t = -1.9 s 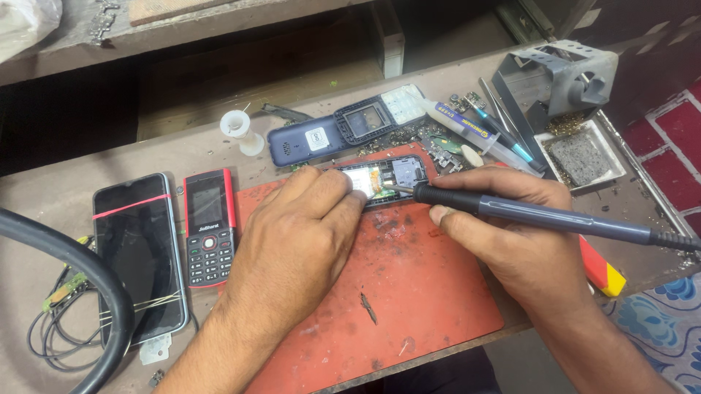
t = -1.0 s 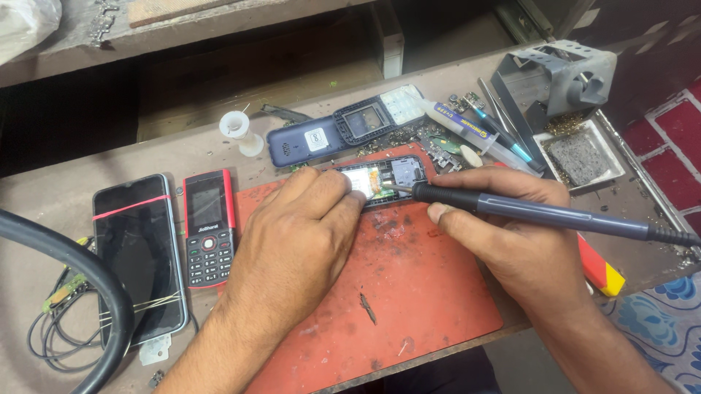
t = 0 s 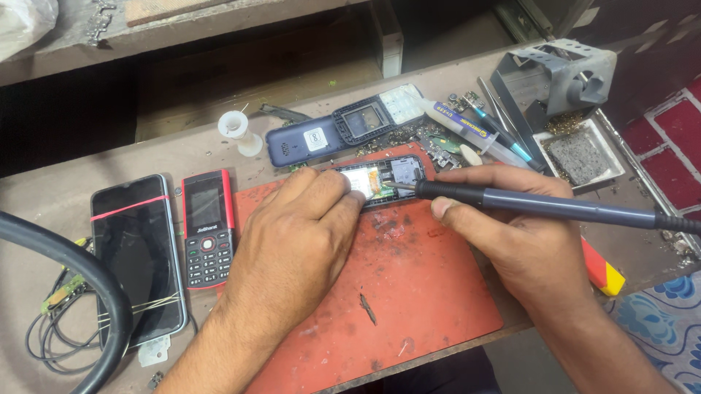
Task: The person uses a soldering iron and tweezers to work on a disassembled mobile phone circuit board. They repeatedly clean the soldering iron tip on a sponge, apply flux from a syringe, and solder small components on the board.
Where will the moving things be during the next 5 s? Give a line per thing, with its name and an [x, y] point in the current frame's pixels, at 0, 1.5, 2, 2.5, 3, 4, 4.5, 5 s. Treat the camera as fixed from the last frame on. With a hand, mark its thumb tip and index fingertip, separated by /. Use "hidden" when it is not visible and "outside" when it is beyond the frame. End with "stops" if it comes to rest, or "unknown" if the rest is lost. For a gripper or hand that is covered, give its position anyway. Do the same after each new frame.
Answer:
blue-grey soldering iron: [533, 205] [530, 208] [530, 210] [530, 211] [540, 201] outside [698, 165] outside
curved metal tweezers: hidden hidden hidden hidden hidden [551, 90] [562, 91] [572, 92]
left hand: [354, 215]/[352, 202] [353, 214]/[351, 201] [354, 214]/[352, 201] [354, 214]/[352, 200] [357, 212]/[353, 201] [538, 103]/[561, 51] [541, 116]/[565, 70] [541, 109]/[579, 49]
right hand: [440, 208]/[439, 182] [437, 210]/[436, 183] [439, 214]/[437, 185] [441, 214]/[438, 184] [453, 200]/[447, 177] [632, 132]/[632, 121] [614, 125]/[624, 115] [626, 115]/[629, 106]

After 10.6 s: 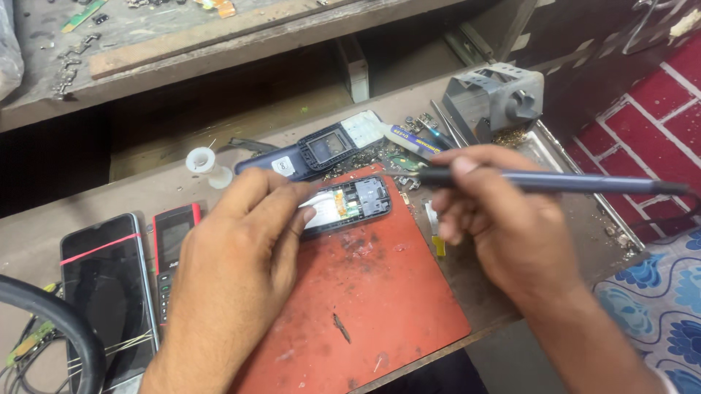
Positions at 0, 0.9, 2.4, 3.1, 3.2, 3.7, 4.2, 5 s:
blue-grey soldering iron: [537, 181] [483, 223] [478, 228] [476, 228] [472, 230] [461, 228] stops
left hand: [304, 216]/[309, 192] [308, 225]/[301, 204] [321, 238]/[319, 218] [316, 240]/[315, 218] stops
right hand: [468, 167]/[442, 166] [403, 211]/[402, 192] [399, 217]/[398, 197] [397, 219]/[396, 198] [393, 222]/[394, 198] [386, 227]/[384, 207] stops

